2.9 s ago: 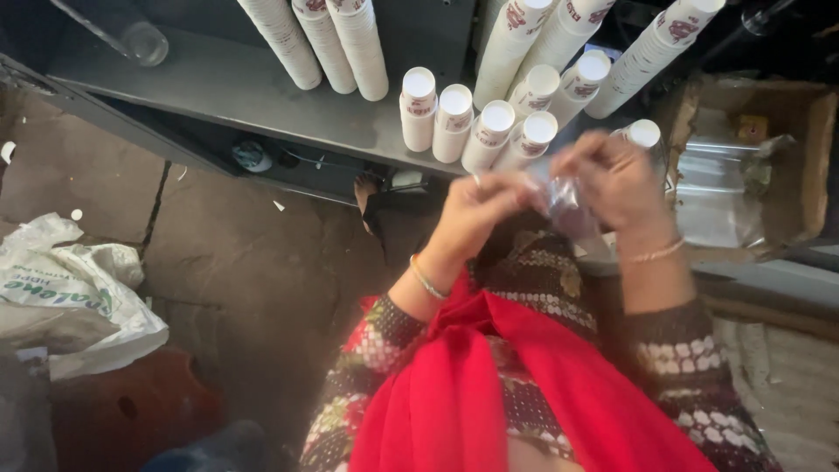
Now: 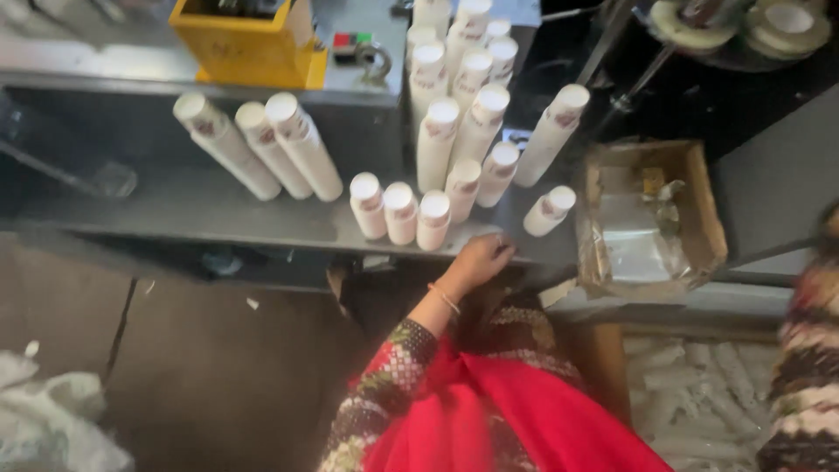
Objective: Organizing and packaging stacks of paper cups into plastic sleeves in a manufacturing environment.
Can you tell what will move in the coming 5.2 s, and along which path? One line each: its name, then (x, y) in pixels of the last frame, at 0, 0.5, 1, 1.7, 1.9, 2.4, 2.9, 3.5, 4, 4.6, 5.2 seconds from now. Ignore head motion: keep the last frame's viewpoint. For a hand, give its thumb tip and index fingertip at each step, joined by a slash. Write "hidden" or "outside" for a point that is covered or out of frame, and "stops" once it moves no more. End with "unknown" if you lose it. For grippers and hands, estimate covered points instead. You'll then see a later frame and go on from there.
stack of white printed paper cups: hidden (465, 312) (464, 388) (467, 373) (459, 383) (462, 361) (481, 367) (473, 388) (469, 355) (507, 325) (486, 267)
small stack of a few paper cups: hidden hidden hidden hidden (473, 272) (480, 251) stops
left hand: (512, 251)/(510, 247) (409, 297)/(420, 293) (458, 379)/(481, 377) (468, 381)/(481, 361) (457, 366)/(476, 356) (441, 344)/(485, 368) (475, 383)/(486, 366) (468, 396)/(482, 364) (462, 370)/(475, 336) (483, 352)/(496, 332) (494, 291)/(476, 254)

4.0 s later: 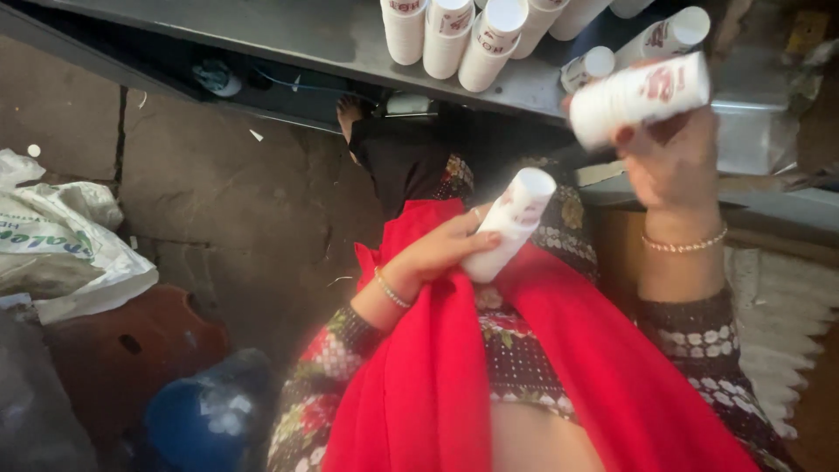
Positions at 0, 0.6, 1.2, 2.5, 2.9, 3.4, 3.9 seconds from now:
stack of white printed paper cups: (509, 226) (574, 190) (548, 118) (549, 78) (548, 76) (523, 83) (523, 83)
small bunch of nested paper cups: hidden hidden hidden hidden hidden (591, 182) (690, 40)
left hand: (498, 240)/(515, 206) (528, 224)/(543, 203) (551, 153)/(536, 103) (513, 111)/(509, 124) (518, 104)/(518, 136) (546, 172)/(557, 179) (536, 170)/(541, 174)
right hand: (599, 131)/(632, 72) (575, 218)/(584, 151) (596, 94)/(647, 41) (531, 98)/(558, 49) (528, 95)/(562, 49) (568, 203)/(585, 148) (651, 62)/(701, 21)

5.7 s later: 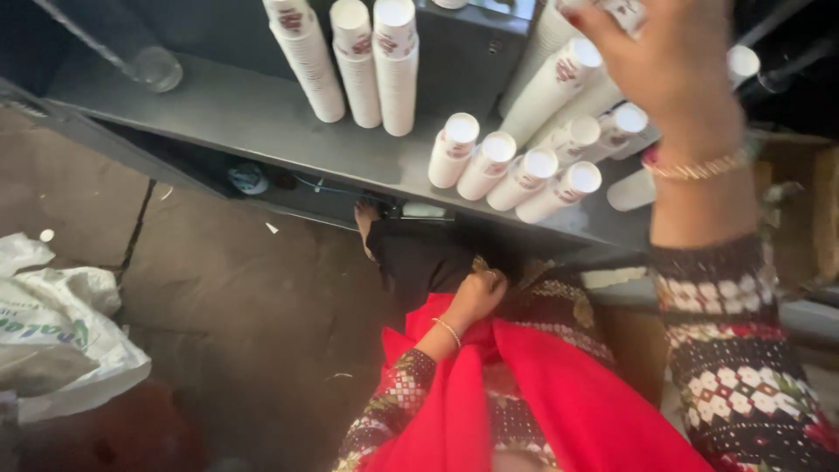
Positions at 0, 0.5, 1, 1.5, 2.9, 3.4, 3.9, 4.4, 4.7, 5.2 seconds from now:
short stack of paper cups: (632, 191) (632, 191) (632, 191) (610, 213) (603, 213) (607, 208) (607, 205) (602, 211) stops
stack of white printed paper cups: (613, 131) (613, 131) (613, 131) (613, 131) (684, 181) (677, 186) (770, 162) (658, 174) stops
left hand: (504, 281)/(502, 281) (508, 289)/(509, 288) (509, 292)/(509, 290) (526, 266)/(523, 267) (581, 227)/(574, 231) (594, 223)/(579, 235) (595, 227)/(580, 247) (546, 235)/(542, 233) (553, 252)/(553, 255) (613, 284)/(609, 263)

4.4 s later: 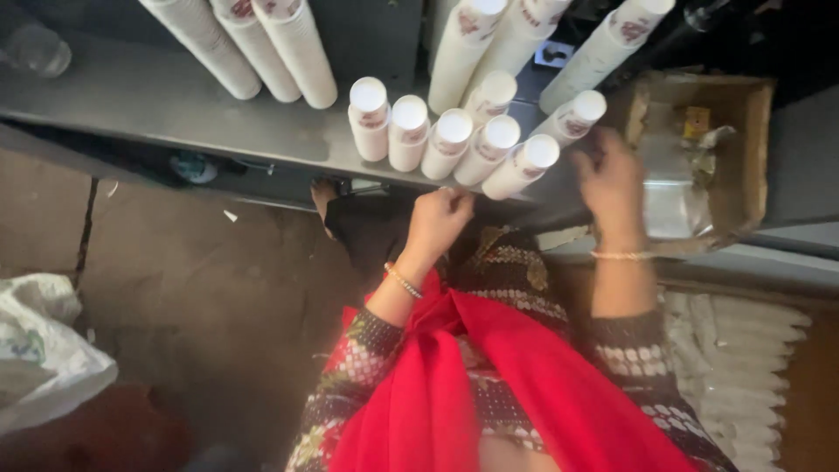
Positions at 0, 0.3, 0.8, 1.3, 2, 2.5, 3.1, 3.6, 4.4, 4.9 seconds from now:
short stack of paper cups: (520, 167) (520, 167) (520, 167) (520, 167) (520, 167) (520, 167) (520, 167) (507, 176) (517, 310) hidden
clear plastic sleeve: hidden hidden (578, 194) (529, 262) (507, 253) (523, 281) (553, 282) (556, 171) (511, 326) hidden
left hand: (470, 196)/(469, 195) (478, 213)/(481, 216) (522, 242)/(519, 220) (459, 250)/(471, 240) (440, 229)/(445, 230) (482, 258)/(492, 233) (515, 264)/(510, 264) (477, 181)/(476, 180) (543, 279)/(538, 257) (500, 216)/(503, 219)
right hand: (578, 157)/(600, 133) (644, 156)/(645, 147) (589, 230)/(581, 219) (602, 243)/(598, 242) (613, 255)/(606, 255) (514, 260)/(512, 256) (523, 221)/(526, 224) (523, 167)/(522, 154) (561, 265)/(575, 255) (671, 163)/(665, 161)

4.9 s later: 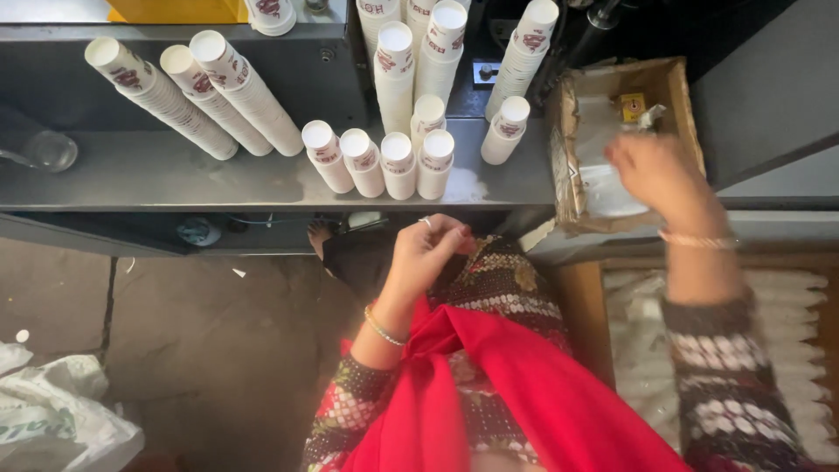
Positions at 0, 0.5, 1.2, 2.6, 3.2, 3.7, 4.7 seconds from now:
stack of white printed paper cups: (435, 165) (435, 165) (435, 165) (435, 165) (435, 165) (435, 165) (458, 245)
clear plastic sleeve: hidden hidden (505, 254) (450, 284) (460, 297) (485, 310) (469, 259)
left hand: (458, 231)/(462, 233) (444, 240)/(449, 242) (432, 280)/(444, 273) (444, 270)/(449, 254) (434, 269)/(435, 244) (445, 263)/(439, 284) (426, 227)/(428, 224)
right hand: (611, 158)/(608, 157) (609, 138)/(613, 136) (557, 232)/(553, 235) (441, 276)/(436, 263) (446, 262)/(442, 262) (457, 263)/(462, 262) (458, 197)/(453, 196)

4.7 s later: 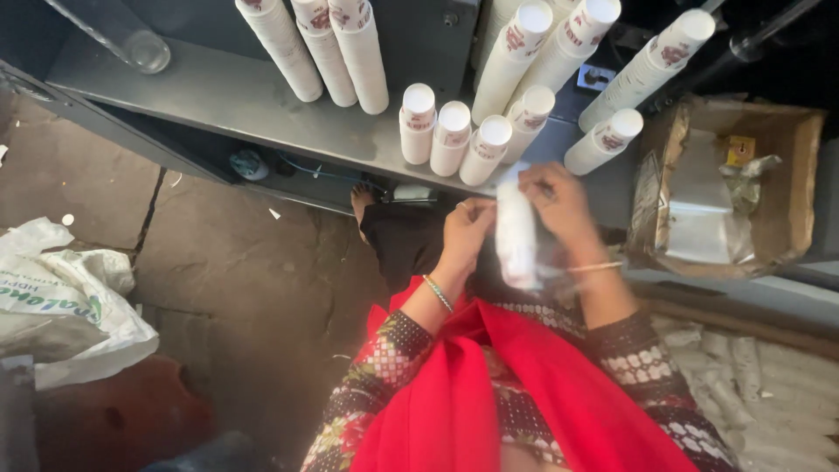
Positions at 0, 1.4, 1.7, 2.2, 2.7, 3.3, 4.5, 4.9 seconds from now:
stack of white printed paper cups: (516, 233) (487, 285) (487, 284) (485, 282) (484, 276) (482, 272) (477, 256) (493, 238)
clear plastic sleeve: (527, 249) (480, 296) (480, 295) (478, 293) (477, 287) (475, 283) (472, 271) (494, 255)
left hand: (490, 208)/(492, 205) (503, 251)/(519, 209) (501, 247)/(517, 207) (495, 241)/(512, 203) (490, 235)/(506, 197) (486, 226)/(499, 189) (476, 210)/(486, 174) (484, 202)/(479, 163)
right hand: (534, 185)/(529, 182) (528, 244)/(531, 234) (522, 250)/(530, 232) (515, 257)/(523, 224) (508, 261)/(519, 214) (503, 270)/(512, 210) (497, 283)/(498, 229) (518, 252)/(508, 221)

